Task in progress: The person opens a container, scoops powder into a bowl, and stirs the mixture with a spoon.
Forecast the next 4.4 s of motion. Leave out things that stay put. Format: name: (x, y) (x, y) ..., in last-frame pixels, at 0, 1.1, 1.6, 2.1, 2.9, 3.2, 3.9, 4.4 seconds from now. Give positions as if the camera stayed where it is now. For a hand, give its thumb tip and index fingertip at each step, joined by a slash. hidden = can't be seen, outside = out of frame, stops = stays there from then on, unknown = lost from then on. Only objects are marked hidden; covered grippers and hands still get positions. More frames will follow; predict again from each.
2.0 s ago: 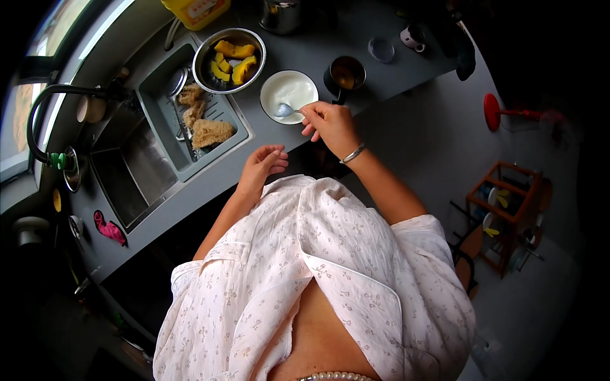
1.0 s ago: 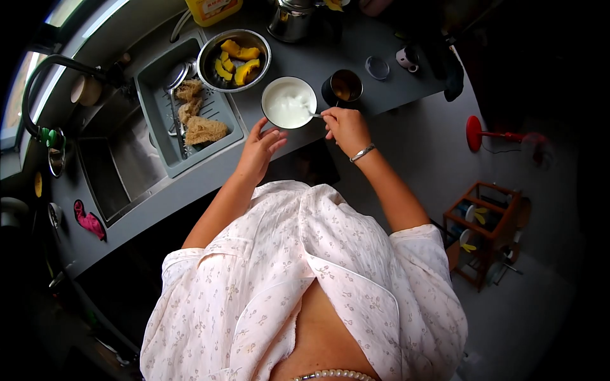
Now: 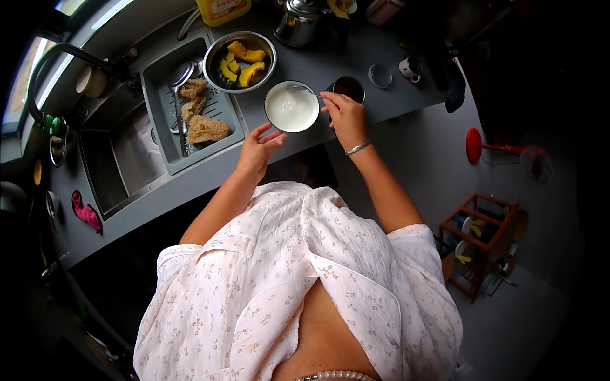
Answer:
metal spoon: (308, 90) (309, 93) (305, 96) (300, 119) (301, 97) (290, 114) (297, 112) (306, 94)
left hand: (281, 142)/(271, 123) (260, 146)/(255, 133) (256, 139)/(257, 136) (265, 141)/(265, 128) (277, 137)/(268, 122) (285, 131)/(274, 113) stops
right hand: (327, 101)/(322, 95) (330, 102)/(324, 97) (322, 106)/(320, 103) (313, 123)/(309, 121) (319, 106)/(314, 103) (311, 123)/(306, 118) (320, 121)/(313, 115) (325, 101)/(322, 97)

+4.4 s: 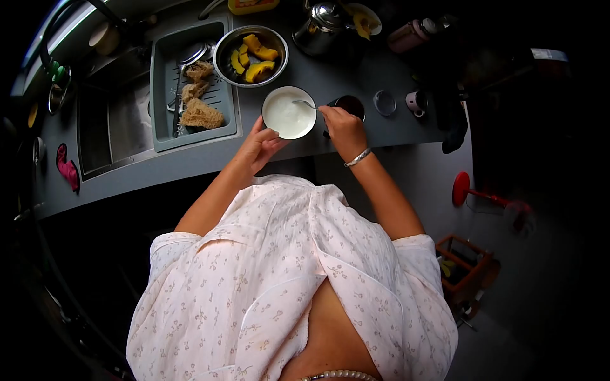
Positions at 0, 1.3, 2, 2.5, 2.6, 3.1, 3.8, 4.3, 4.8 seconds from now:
metal spoon: (307, 104) (283, 111) (276, 123) (288, 110) (288, 120) (274, 119) (272, 127) (284, 112) (285, 128)
white bowl with dark rim: (289, 112) (269, 117) stops
left hand: (280, 132)/(274, 112) (240, 134)/(239, 124) (153, 143)/(151, 137) (140, 158)/(140, 142) (141, 161)/(142, 144) (143, 159)/(141, 146) (149, 163)/(147, 156) (149, 159)/(149, 155) (144, 162)/(145, 156)
right hand: (324, 115)/(322, 110) (302, 117)/(298, 112) (304, 128)/(299, 125) (304, 119)/(301, 112) (304, 127)/(303, 120) (297, 126)/(292, 123) (296, 132)/(291, 131) (308, 122)/(304, 117) (303, 131)/(300, 126)

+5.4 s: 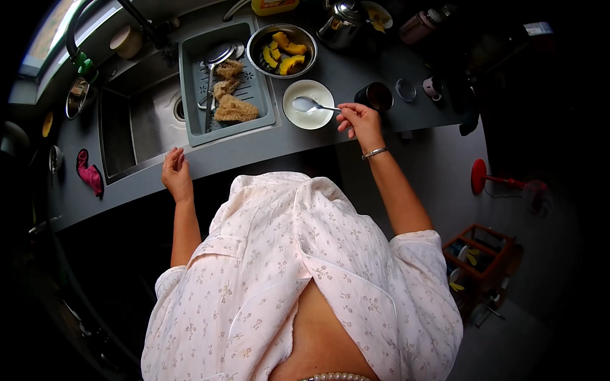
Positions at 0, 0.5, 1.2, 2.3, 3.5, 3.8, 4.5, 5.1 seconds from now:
metal spoon: (315, 106) (330, 100) (327, 104) (331, 100) (423, 141) (428, 144) (333, 92) (318, 115)
left hand: (183, 159)/(180, 149) (186, 162)/(184, 152) (187, 154)/(187, 149) (191, 148)/(183, 140) (194, 146)/(186, 140) unknown
right hand: (343, 109)/(338, 109) (345, 105)/(342, 99) (342, 108)/(340, 104) (363, 101)/(357, 100) (453, 100)/(456, 106) (455, 107)/(458, 110) (350, 104)/(346, 99) (332, 116)/(328, 115)

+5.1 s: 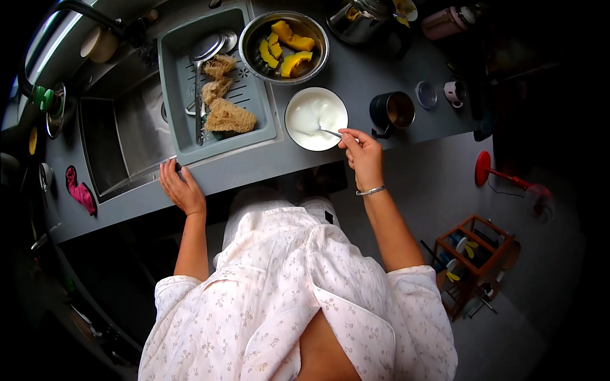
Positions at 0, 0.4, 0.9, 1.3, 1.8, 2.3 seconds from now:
metal spoon: (328, 131) (328, 121) (332, 114) (325, 133) (336, 98) (336, 139)
right hand: (344, 135)/(339, 131) (357, 129)/(352, 124) (357, 126)/(353, 121) (354, 134)/(348, 133) (360, 109)/(357, 101) (352, 139)/(347, 137)

